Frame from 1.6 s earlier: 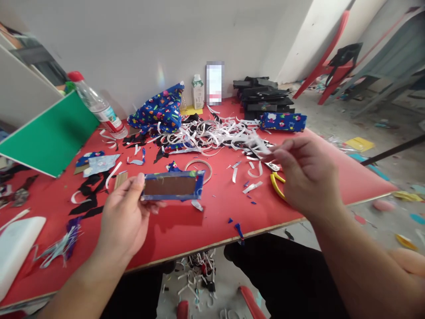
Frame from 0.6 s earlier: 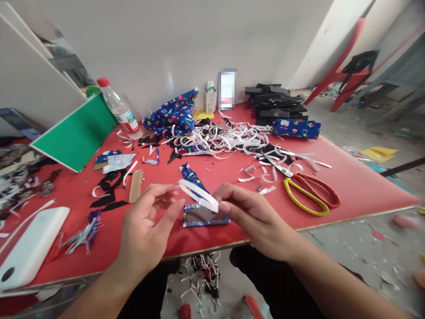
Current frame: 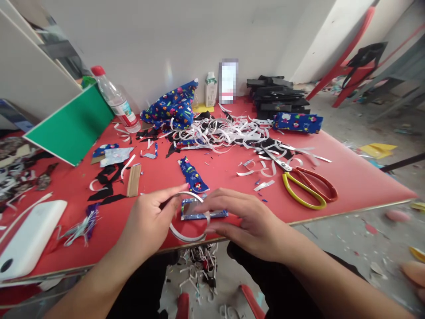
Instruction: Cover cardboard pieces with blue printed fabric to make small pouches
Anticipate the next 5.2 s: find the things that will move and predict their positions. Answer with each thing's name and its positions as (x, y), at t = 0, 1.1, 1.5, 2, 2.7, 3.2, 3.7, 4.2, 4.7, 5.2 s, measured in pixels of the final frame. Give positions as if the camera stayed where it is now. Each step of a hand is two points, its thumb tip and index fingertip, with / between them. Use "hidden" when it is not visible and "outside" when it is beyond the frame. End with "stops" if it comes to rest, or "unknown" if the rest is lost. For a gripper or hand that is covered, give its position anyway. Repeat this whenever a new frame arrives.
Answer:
fabric-edged cardboard piece: (201, 209) (201, 209) (201, 209) (201, 209) (201, 209) (201, 209) (201, 209) (201, 209) (195, 211) (225, 209)
thin roll of double-sided tape: (188, 217) hidden hidden hidden hidden (160, 198) (159, 200) (160, 200) (159, 200) (164, 196)
left hand: (182, 193)/(186, 185) (201, 208)/(207, 210) (195, 211)/(202, 216) (196, 213)/(202, 219) (194, 211)/(202, 214) (171, 208)/(182, 208) (167, 211)/(183, 207) (172, 213)/(182, 209) (174, 209)/(180, 208) (195, 203)/(198, 203)
right hand: (206, 228)/(193, 213) (228, 201)/(222, 184) (224, 201)/(213, 186) (222, 200)/(212, 186) (218, 200)/(218, 191) (219, 200)/(218, 192) (219, 200)/(218, 193) (210, 203)/(214, 190) (188, 212)/(194, 201) (204, 205)/(208, 210)

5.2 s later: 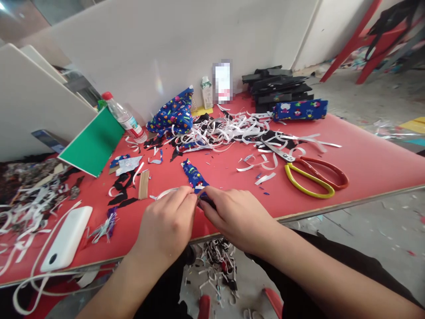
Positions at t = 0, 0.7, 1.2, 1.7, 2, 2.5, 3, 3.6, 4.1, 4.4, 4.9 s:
fabric-edged cardboard piece: (206, 198) (218, 183) (246, 193) (241, 204) (231, 200) (229, 191) (220, 199) (224, 204) (223, 203) (223, 203) (178, 174)
thin roll of double-sided tape: (166, 195) (174, 199) (170, 190) (172, 187) stops
white tape backing strip: hidden hidden (240, 196) hidden hidden hidden hidden hidden hidden hidden (268, 154)
left hand: (192, 199)/(197, 199) (204, 211)/(214, 208) (181, 190)/(187, 186) (185, 185)/(173, 167) (206, 189)/(211, 189) (213, 191)/(224, 193) (211, 195)/(224, 194) (216, 199)/(229, 200) (217, 201)/(229, 219) (217, 197)/(229, 206) (156, 174)/(159, 175)
right hand: (204, 201)/(209, 206) (212, 181)/(220, 194) (227, 170)/(224, 169) (221, 174)/(222, 184) (217, 201)/(213, 192) (228, 198)/(220, 197) (224, 200)/(216, 200) (223, 199)/(220, 204) (224, 198)/(222, 204) (225, 196)/(222, 203) (277, 158)/(276, 159)

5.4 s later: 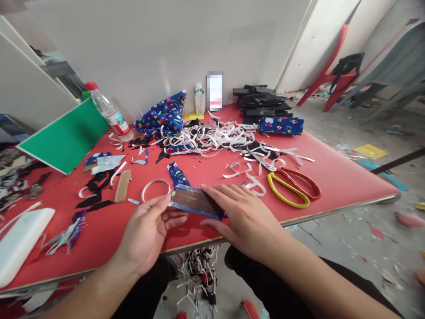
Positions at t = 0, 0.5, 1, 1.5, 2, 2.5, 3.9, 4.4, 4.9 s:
fabric-edged cardboard piece: (197, 203) (192, 224) (195, 220) (180, 215) (183, 212) stops
blue printed fabric strip: (178, 175) (178, 175) (178, 175) (174, 183) (156, 190) (185, 207) (188, 208) (184, 204) (200, 176)
left hand: (174, 193)/(176, 199) (156, 195)/(157, 191) (180, 222)/(187, 200) (170, 227)/(167, 205) (154, 186)/(157, 191) (168, 203)/(175, 199) (165, 221)/(184, 208) (163, 222)/(181, 200) (145, 198)/(149, 193)
right hand: (204, 219)/(202, 187) (183, 218)/(186, 192) (197, 179)/(194, 178) (173, 183)/(174, 172) (160, 186)/(173, 174) (196, 203)/(205, 201) (207, 199)/(196, 197) (209, 196)/(197, 195) (215, 169)/(216, 166)

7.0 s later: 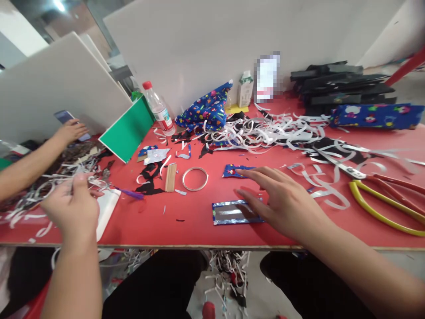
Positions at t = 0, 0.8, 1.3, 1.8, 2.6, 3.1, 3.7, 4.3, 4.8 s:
purple tassel: (131, 194) (131, 188) (179, 196) (205, 218) (202, 229) (215, 227) (216, 214) (223, 214) (214, 214)
silver-gray tassel bunch: (93, 182) (103, 185) (113, 182) (121, 179) stops
right hand: (240, 188)/(236, 173) (138, 190)/(137, 195) (184, 186)/(183, 183) (228, 227)/(212, 224) (218, 234)/(210, 236) (232, 226)/(226, 232) (235, 209)/(225, 208) (238, 208)/(224, 194) (235, 206)/(225, 195)

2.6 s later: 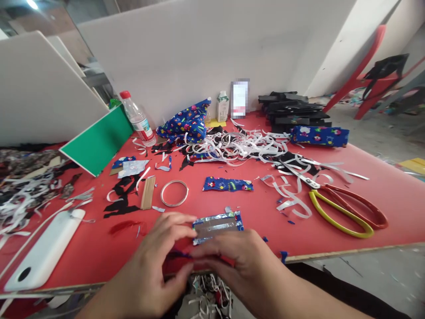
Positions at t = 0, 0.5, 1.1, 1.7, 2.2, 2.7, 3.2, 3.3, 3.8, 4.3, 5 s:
blue printed fabric strip: (228, 184) (228, 184) (228, 184) (228, 184) (228, 184) (228, 184) (220, 184) (219, 186) (218, 232) stops
purple tassel: (178, 255) (191, 251) (194, 232) (201, 230) (193, 232) (202, 231) (199, 231) (197, 233) hidden hidden hidden
left hand: (190, 258)/(197, 245) (187, 250)/(200, 242) (182, 236)/(194, 237) (186, 238)/(198, 233) (190, 240)/(202, 234) (181, 236)/(195, 236) (182, 237)/(193, 236) (183, 236)/(192, 234) (187, 241)/(195, 239) (185, 240)/(195, 239) (185, 241)/(197, 225)
right hand: (194, 260)/(185, 264) (209, 248)/(204, 257) (213, 227)/(204, 227) (218, 225)/(204, 210) (214, 223)/(205, 211) (219, 206)/(216, 205) (219, 183)/(225, 176) (217, 186)/(224, 184) (202, 226)/(203, 213) (202, 226)/(200, 213) (203, 225)/(201, 216)

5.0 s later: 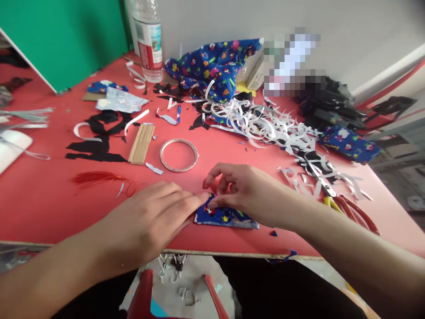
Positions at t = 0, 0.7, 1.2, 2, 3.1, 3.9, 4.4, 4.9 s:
blue printed fabric strip: (226, 213) (226, 211) (217, 239) (248, 231) (228, 222) (214, 211) (217, 209) (227, 209)
left hand: (184, 216)/(207, 201) (186, 215)/(200, 212) (184, 216)/(207, 209) (193, 209)/(207, 205) (192, 234)/(196, 235) (181, 228)/(196, 217) (182, 236)/(203, 221) (187, 238)/(212, 213)
right hand: (208, 201)/(208, 191) (216, 205)/(217, 207) (208, 230)/(206, 200) (272, 205)/(266, 211) (211, 210)/(217, 221) (202, 202)/(214, 214) (203, 207)/(217, 208) (242, 203)/(251, 193)

